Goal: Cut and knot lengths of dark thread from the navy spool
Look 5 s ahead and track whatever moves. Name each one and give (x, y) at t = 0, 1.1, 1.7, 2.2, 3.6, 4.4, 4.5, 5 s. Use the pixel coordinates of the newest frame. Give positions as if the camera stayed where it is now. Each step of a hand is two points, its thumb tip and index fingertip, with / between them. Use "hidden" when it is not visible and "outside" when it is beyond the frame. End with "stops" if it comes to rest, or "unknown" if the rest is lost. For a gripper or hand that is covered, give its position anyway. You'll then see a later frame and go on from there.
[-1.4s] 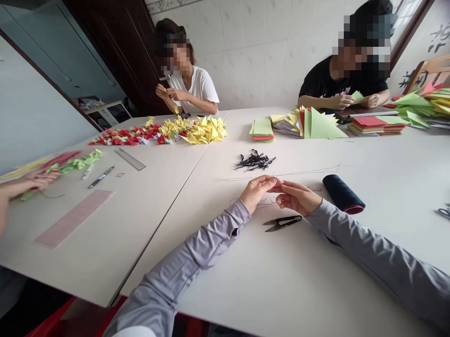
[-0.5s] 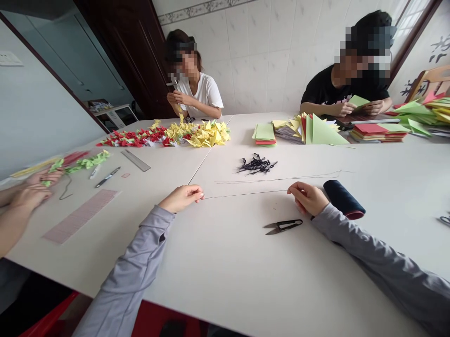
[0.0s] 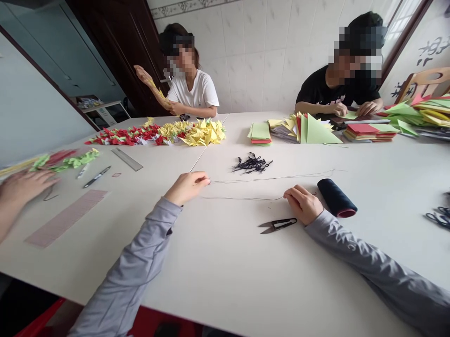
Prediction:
black thread snips: (278, 225) (278, 225) (278, 225) (278, 225) (278, 225) (282, 207) (281, 208) (284, 204)
length of dark thread: (243, 198) (247, 194) (272, 195) (267, 194) (263, 199) (256, 198) stops
left hand: (211, 182)/(209, 188) (287, 196)/(287, 203) (269, 195)/(262, 201) (255, 194)/(248, 200) (254, 199)/(251, 205) stops
right hand: (289, 195)/(285, 199) (291, 195)/(287, 199) (292, 194)/(287, 197) (298, 194)/(293, 196) (292, 205)/(283, 199) (284, 212)/(277, 203) (280, 212)/(275, 201) (282, 207)/(281, 196)

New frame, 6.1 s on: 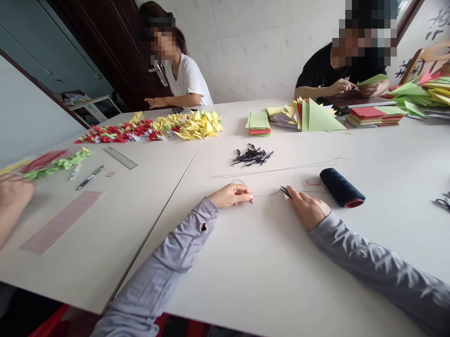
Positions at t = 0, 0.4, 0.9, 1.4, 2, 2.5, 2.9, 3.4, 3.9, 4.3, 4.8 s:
black thread snips: (287, 193) (286, 193) (282, 201) (276, 218) stops
length of dark thread: (257, 196) (257, 195) (257, 193) (258, 190) (257, 189) (258, 193) (262, 188) (248, 196) (248, 197) (251, 205) (284, 169)
left hand: (254, 198)/(252, 203) (254, 197)/(252, 203) (254, 194)/(252, 200) (255, 192)/(254, 198) (257, 192)/(254, 196) (254, 184)/(254, 191) (251, 178)/(254, 181) (251, 180)/(256, 186) (250, 179)/(253, 183) (241, 175)/(241, 179) (219, 172)/(218, 177)
right hand: (289, 199)/(287, 188) (289, 199)/(287, 190) (288, 203)/(284, 202) (282, 213)/(269, 211) (278, 208)/(269, 208) (269, 195)/(264, 203) (275, 183)/(278, 183) (244, 192)/(250, 194) (248, 188)/(255, 192) (261, 186)/(263, 193) (351, 161)/(351, 169)

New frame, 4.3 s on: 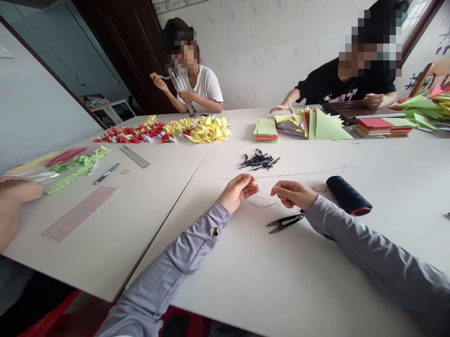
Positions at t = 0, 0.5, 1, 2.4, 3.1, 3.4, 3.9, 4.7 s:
length of dark thread: (262, 204) (294, 173) stops
length of dark thread: hidden (260, 195) (263, 192) (292, 193) (290, 193) (292, 193) (304, 193) (249, 205)
left hand: (253, 176)/(252, 180) (230, 173)/(229, 178) (231, 172)/(230, 177) (280, 185)/(278, 189) (295, 184)/(291, 189) (307, 186)/(302, 193) (285, 176)/(277, 184) (186, 175)/(181, 176)
right hand: (272, 187)/(273, 195) (358, 169)/(359, 176) (367, 158)/(369, 162) (309, 181)/(308, 183) (304, 189)/(303, 192) (310, 188)/(309, 189) (338, 195)/(332, 183) unknown

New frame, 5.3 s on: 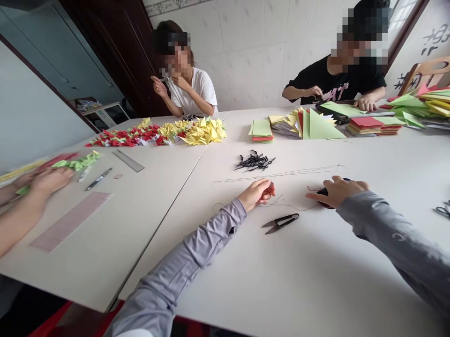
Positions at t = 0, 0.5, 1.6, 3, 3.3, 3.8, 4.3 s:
navy thread spool: (332, 195) (341, 186) stops
left hand: (274, 179)/(272, 188) (280, 185)/(278, 192) (284, 180)/(280, 189) (279, 173)/(285, 187) (284, 180)/(284, 191) (287, 183)/(284, 194) (286, 183)/(283, 193)
right hand: (306, 188)/(323, 193) (287, 180)/(286, 184) (286, 175)/(287, 180) (283, 180)/(283, 183) (285, 179)/(283, 183) (285, 179)/(283, 183) (289, 175)/(284, 176)

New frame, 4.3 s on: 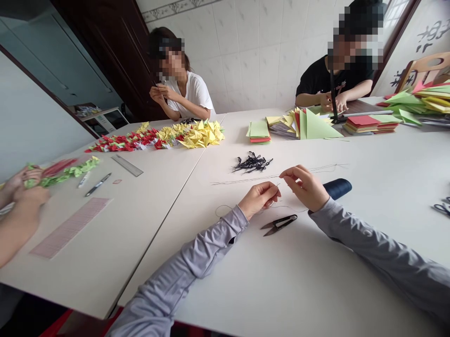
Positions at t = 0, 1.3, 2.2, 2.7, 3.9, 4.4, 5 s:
length of dark thread: (276, 202) (266, 203) (238, 194) (236, 196) (261, 197) (238, 196) (237, 195)
left hand: (282, 187)/(279, 197) (269, 177)/(272, 183) (201, 193)/(197, 200) (186, 197)/(182, 204) (262, 172)/(262, 180) (275, 184)/(275, 192) (277, 186)/(273, 196)
right hand: (285, 178)/(281, 179) (275, 181)/(272, 180) (281, 189)/(279, 195) (293, 192)/(291, 198) (295, 190)/(291, 194) (281, 186)/(277, 192) (281, 187)/(277, 192)

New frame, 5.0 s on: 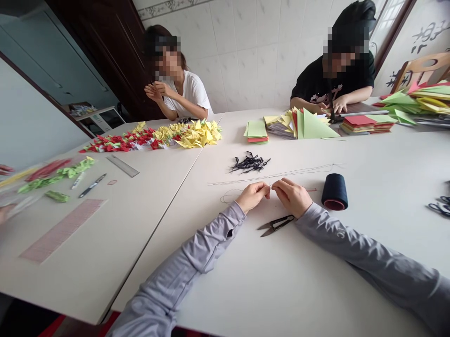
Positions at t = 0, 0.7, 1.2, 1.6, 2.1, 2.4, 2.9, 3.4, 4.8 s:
black thread snips: (276, 224) (276, 224) (275, 220) (287, 202) (284, 209) (280, 203) (280, 201) (280, 201) (271, 221)
length of dark thread: (232, 196) (244, 194) (233, 195) (230, 194) (230, 194) (229, 194) (230, 194) (230, 194) (238, 196)
left hand: (272, 187)/(268, 196) (264, 187)/(259, 194) (263, 184)/(261, 192) (265, 184)/(261, 193) (264, 184)/(260, 192) (263, 185)/(258, 193) (264, 186)/(259, 193) (264, 185)/(262, 193) (264, 186)/(263, 194)
right hand: (276, 188)/(272, 192) (284, 190)/(279, 191) (273, 224)/(271, 217) (283, 207)/(284, 205) (278, 197)/(276, 207) (274, 191)/(274, 200) (277, 191)/(275, 200) (274, 189)/(275, 200) (274, 217)/(263, 217)

